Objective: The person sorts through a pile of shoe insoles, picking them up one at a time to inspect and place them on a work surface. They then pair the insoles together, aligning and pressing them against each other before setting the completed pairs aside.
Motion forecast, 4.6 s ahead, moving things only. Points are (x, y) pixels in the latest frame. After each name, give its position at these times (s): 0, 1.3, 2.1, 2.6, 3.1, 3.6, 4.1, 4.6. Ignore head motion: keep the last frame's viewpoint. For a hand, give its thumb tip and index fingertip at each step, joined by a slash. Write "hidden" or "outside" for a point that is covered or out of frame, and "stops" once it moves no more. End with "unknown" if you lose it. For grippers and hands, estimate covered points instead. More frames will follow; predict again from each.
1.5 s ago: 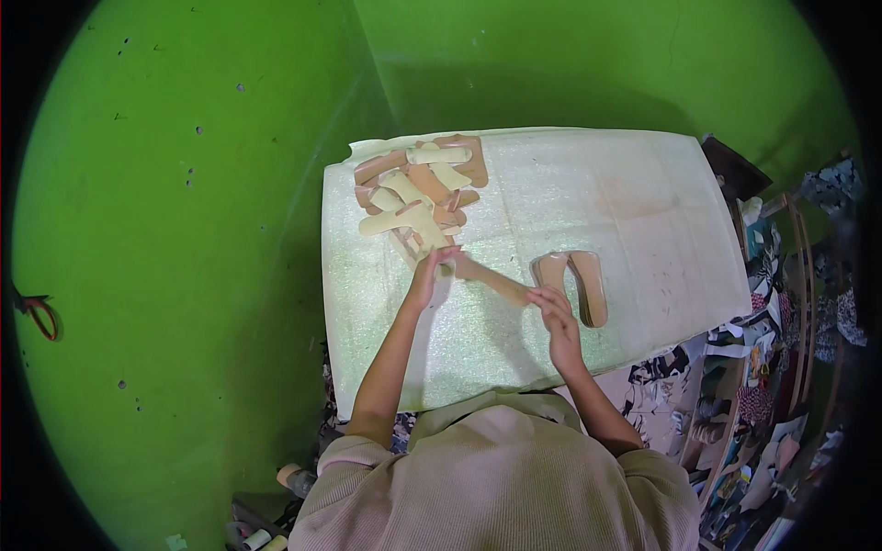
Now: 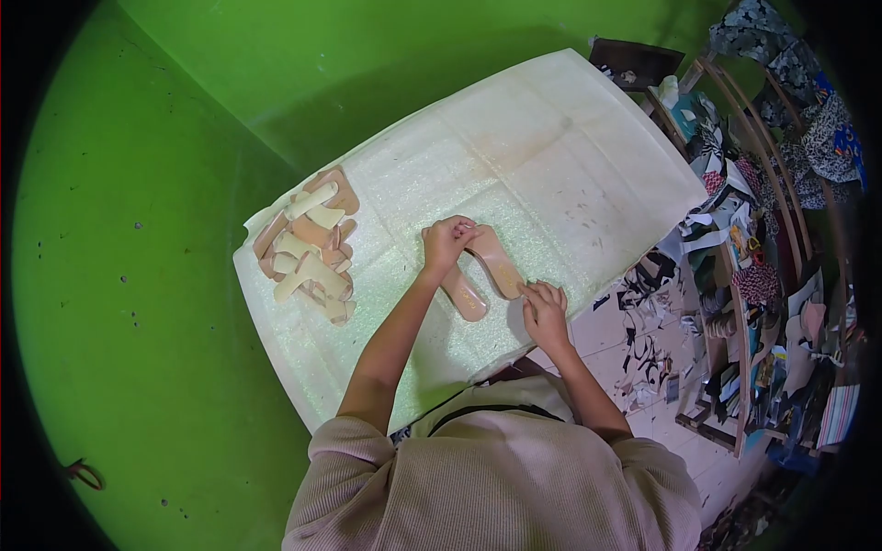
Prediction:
tan shoe insole: (325, 277) (325, 277) (325, 277) (325, 277) (325, 277) (325, 277) (325, 277) (342, 293)
left hand: (479, 233)/(470, 225) (476, 233)/(469, 225) (478, 232)/(471, 225) (429, 253)/(420, 246) (363, 315)/(349, 308) (354, 330)/(323, 311) (354, 331)/(323, 311) (351, 318)/(321, 311)

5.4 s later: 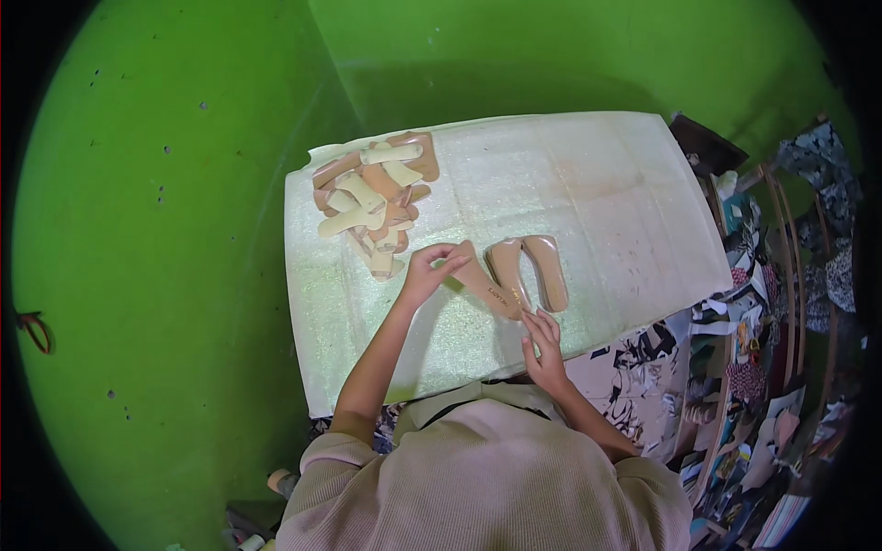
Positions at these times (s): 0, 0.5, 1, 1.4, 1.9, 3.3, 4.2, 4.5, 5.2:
tan shoe insole: (482, 282) (514, 283) (509, 276) (509, 277) (509, 277) (509, 278) (508, 279) (508, 278) (504, 273)
left hand: (464, 261)/(461, 251) (512, 254)/(508, 245) (511, 249)/(507, 239) (510, 250)/(506, 240) (509, 251)/(505, 241) (511, 252)/(504, 239) (506, 256)/(498, 241) (504, 255)/(495, 241) (482, 268)/(523, 259)
right hand: (526, 339)/(523, 316) (534, 340)/(535, 318) (529, 339)/(529, 313) (529, 338)/(529, 312) (529, 336)/(530, 311) (527, 337)/(528, 311) (525, 337)/(527, 311) (525, 336)/(529, 309) (497, 304)/(522, 270)

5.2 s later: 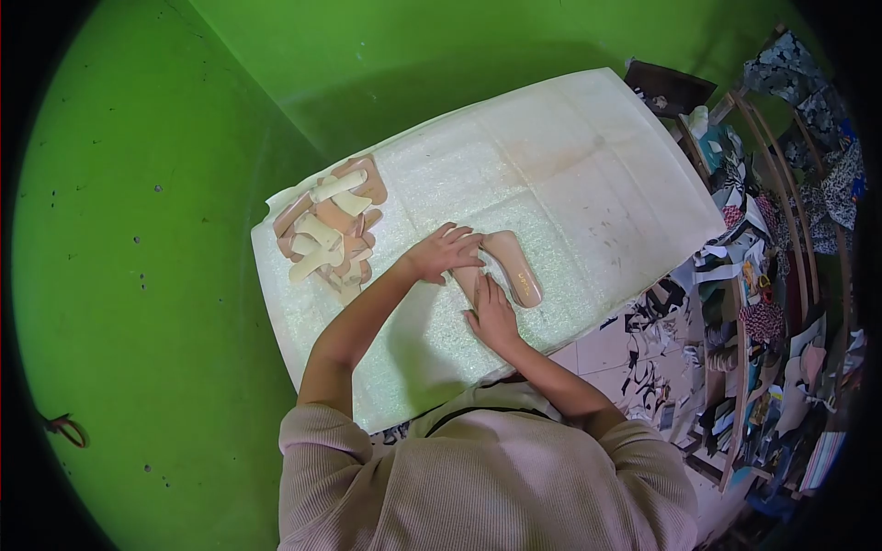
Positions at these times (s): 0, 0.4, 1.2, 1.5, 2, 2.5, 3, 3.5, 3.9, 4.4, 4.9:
tan shoe insole: hidden hidden hidden hidden hidden (350, 257) (347, 261) (375, 291) (394, 308) (445, 300) (477, 287)
left hand: (443, 281)/(481, 263) (444, 275)/(480, 262) (434, 292)/(448, 248) (383, 308)/(353, 287) (365, 312)/(332, 298) (366, 311)/(331, 295) (360, 303)/(329, 290) (363, 291)/(380, 292) (372, 299)/(378, 291) (428, 319)/(429, 307) (472, 314)/(465, 298)
right hand: (467, 314)/(484, 274) (470, 312)/(483, 276) (466, 317)/(475, 280) (430, 320)/(427, 288) (381, 308)/(368, 283) (370, 274)/(361, 252) (376, 286)/(365, 264) (412, 335)/(396, 315) (433, 355)/(414, 336) (462, 268)/(452, 258) (473, 242)/(467, 241)

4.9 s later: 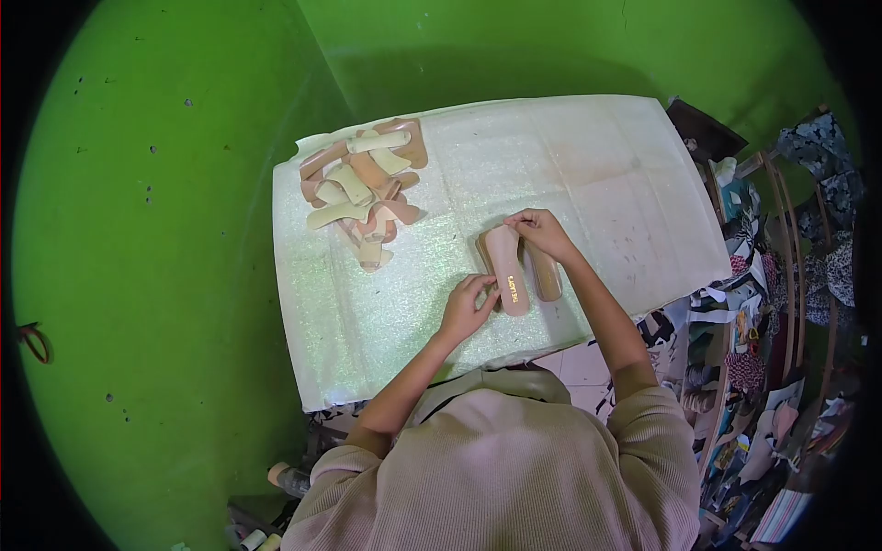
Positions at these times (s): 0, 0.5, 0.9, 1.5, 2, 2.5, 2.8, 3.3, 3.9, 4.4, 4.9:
tan shoe insole: (402, 211) (402, 211) (402, 211) (402, 211) (402, 211) (402, 211) (402, 211) (403, 208) (393, 232) (411, 218) (506, 257)
left hand: (498, 294)/(494, 277) (499, 311)/(492, 281) (505, 319)/(514, 299) (502, 320)/(511, 302) (501, 318)/(510, 302) (477, 293)/(467, 268) (425, 286)/(406, 266) (394, 282)/(368, 263) (373, 238)/(370, 225) (406, 234)/(403, 237) (502, 274)/(503, 271)
right hand: (513, 224)/(506, 222) (505, 223)/(498, 221) (504, 225)/(496, 223) (508, 230)/(500, 223) (502, 233)/(497, 228) (482, 239)/(473, 228) (442, 246)/(428, 229) (421, 238)/(415, 213) (429, 272)/(413, 247) (467, 257)/(468, 233) (524, 262)/(522, 261)

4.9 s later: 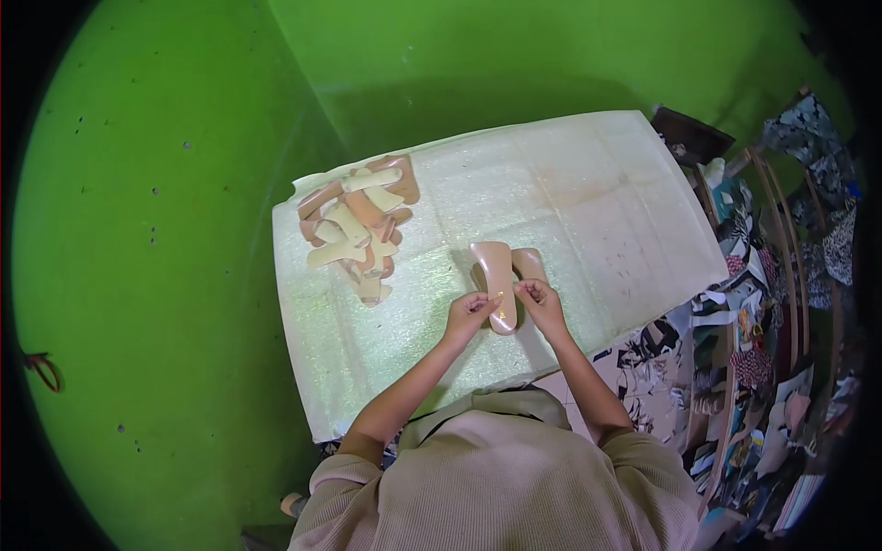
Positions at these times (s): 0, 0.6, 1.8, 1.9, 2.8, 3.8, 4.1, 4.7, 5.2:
tan shoe insole: (499, 285) (533, 281) stops
left hand: (496, 302)/(497, 299) (532, 298)/(532, 296) (528, 308)/(535, 282) (529, 308)/(535, 285) (482, 310)/(482, 288) (378, 281)/(370, 271) (370, 281)/(370, 274) (373, 283)/(369, 272) (362, 268)/(361, 261)
right hand: (516, 288)/(515, 287) (547, 286)/(548, 285) (543, 286)/(547, 285) (544, 286)/(549, 283) (496, 297)/(498, 276) (419, 329)/(408, 304) (418, 321)/(408, 298) (397, 297)/(381, 279) (392, 282)/(386, 267)

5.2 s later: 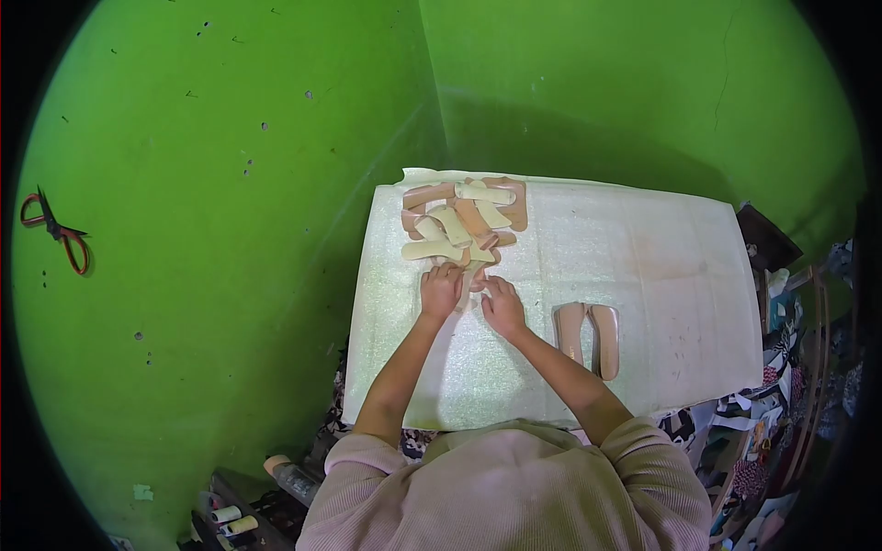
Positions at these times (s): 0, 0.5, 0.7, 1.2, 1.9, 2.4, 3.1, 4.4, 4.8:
tan shoe insole: (464, 285) (478, 295) (509, 301) (597, 330) (609, 342) stops
left hand: (461, 276)/(461, 269) (471, 301)/(474, 302) (494, 325)/(494, 323) (567, 372)/(569, 346) (591, 356)/(601, 322) (601, 363)/(610, 332) (601, 368)/(607, 334) (474, 330)/(461, 307) (464, 295)/(452, 274)
right hand: (484, 298)/(483, 283) (505, 299)/(498, 304) (522, 308)/(517, 308) (610, 335)/(609, 330) (618, 345)/(616, 341) (619, 346)/(619, 341) (619, 348)/(623, 340) (511, 335)/(510, 321) (489, 325)/(486, 310)

